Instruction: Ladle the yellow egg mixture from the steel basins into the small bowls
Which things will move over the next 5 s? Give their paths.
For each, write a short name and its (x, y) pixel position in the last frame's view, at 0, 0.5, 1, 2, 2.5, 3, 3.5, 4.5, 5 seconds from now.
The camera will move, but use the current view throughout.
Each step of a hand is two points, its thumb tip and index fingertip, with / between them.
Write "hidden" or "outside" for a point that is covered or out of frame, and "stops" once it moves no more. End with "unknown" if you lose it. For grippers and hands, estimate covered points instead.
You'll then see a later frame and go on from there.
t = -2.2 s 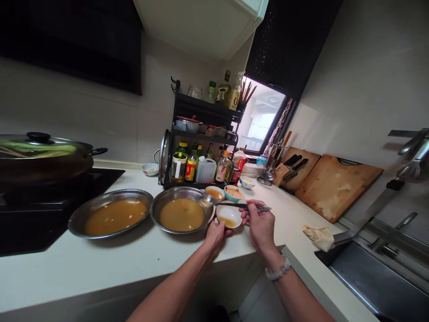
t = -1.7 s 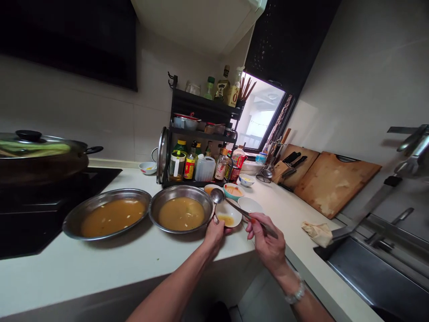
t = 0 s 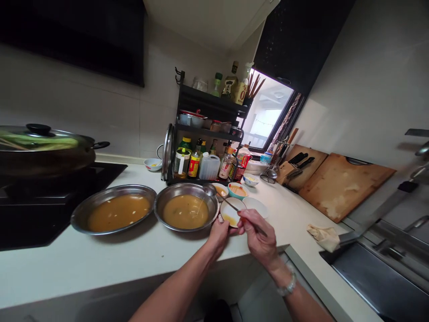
small steel ladle: (230, 205) (263, 224) (262, 223) (243, 203) (264, 225) (266, 220) (264, 214) (233, 192) (236, 192)
right hand: (244, 221)/(238, 216) (277, 238)/(270, 233) (280, 220)/(279, 222) (258, 220)/(251, 215) (281, 233)/(274, 230) (287, 221)/(285, 222) (286, 215)/(283, 215) (240, 190)/(239, 191) (250, 188)/(250, 191)

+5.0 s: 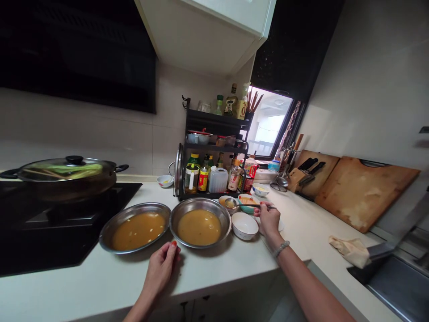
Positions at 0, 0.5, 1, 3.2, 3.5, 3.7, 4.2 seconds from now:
small steel ladle: (247, 205) (243, 206) (244, 203) (246, 195) (248, 190) (250, 189) (244, 193)
right hand: (260, 199)/(261, 203) (256, 201)/(256, 203) (253, 205)/(249, 204) (253, 195)/(250, 198) (257, 185)/(256, 191) (260, 185)/(257, 191) (253, 192)/(250, 196)

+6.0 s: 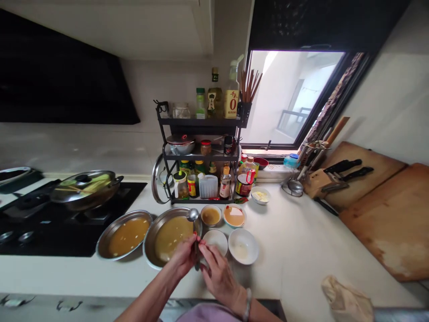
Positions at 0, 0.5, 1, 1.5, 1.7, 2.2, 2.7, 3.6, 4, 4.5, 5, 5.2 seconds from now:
small steel ladle: (195, 236) (198, 222) (194, 222) (189, 221) (178, 228) (168, 232) (172, 232) (180, 230) (169, 238) (197, 222) (199, 225) (195, 224)
right hand: (205, 263)/(199, 245) (248, 265)/(243, 256) (250, 268)/(244, 263) (244, 262)/(239, 259) (241, 260)/(236, 257) (242, 261)/(238, 257) (246, 263)/(241, 259) (221, 254)/(220, 260) (220, 255)/(221, 257) stops

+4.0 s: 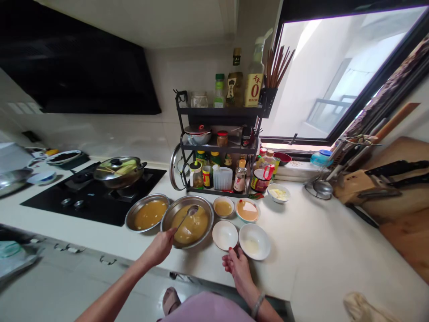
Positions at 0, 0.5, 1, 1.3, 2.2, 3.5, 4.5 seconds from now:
small steel ladle: (182, 222) (209, 211) (211, 214) (207, 213) (185, 223) (207, 218) (186, 218)
left hand: (173, 236)/(178, 238) (208, 220)/(209, 224) (213, 217)/(211, 219) (208, 216)/(206, 217) (181, 236)/(184, 237) (211, 217)/(210, 219) (180, 231)/(184, 236)

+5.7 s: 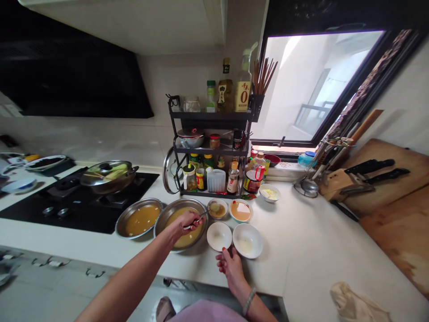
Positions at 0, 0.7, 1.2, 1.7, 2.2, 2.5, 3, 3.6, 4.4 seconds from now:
small steel ladle: (201, 216) (175, 228) (196, 217) (199, 216) (202, 215) (200, 216) (177, 227) (188, 218) (207, 217)
left hand: (204, 217)/(202, 219) (171, 242)/(171, 246) (192, 226)/(195, 231) unknown

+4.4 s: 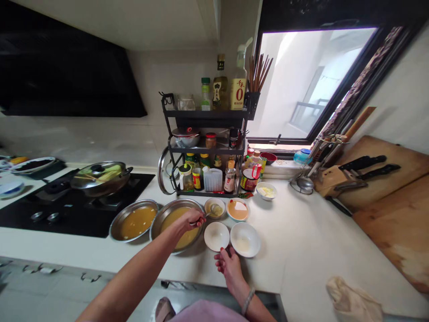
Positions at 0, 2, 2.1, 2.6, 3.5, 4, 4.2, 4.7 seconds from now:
small steel ladle: (204, 217) (203, 212) (205, 214) (200, 219) (169, 229) (187, 217) (199, 212) (203, 219)
left hand: (208, 219)/(205, 219) (201, 221)/(205, 222) (202, 222)/(206, 223) (202, 221)/(201, 219) (165, 244)/(169, 237) (181, 230)/(188, 226) (195, 222)/(200, 223) (206, 221)/(205, 222)

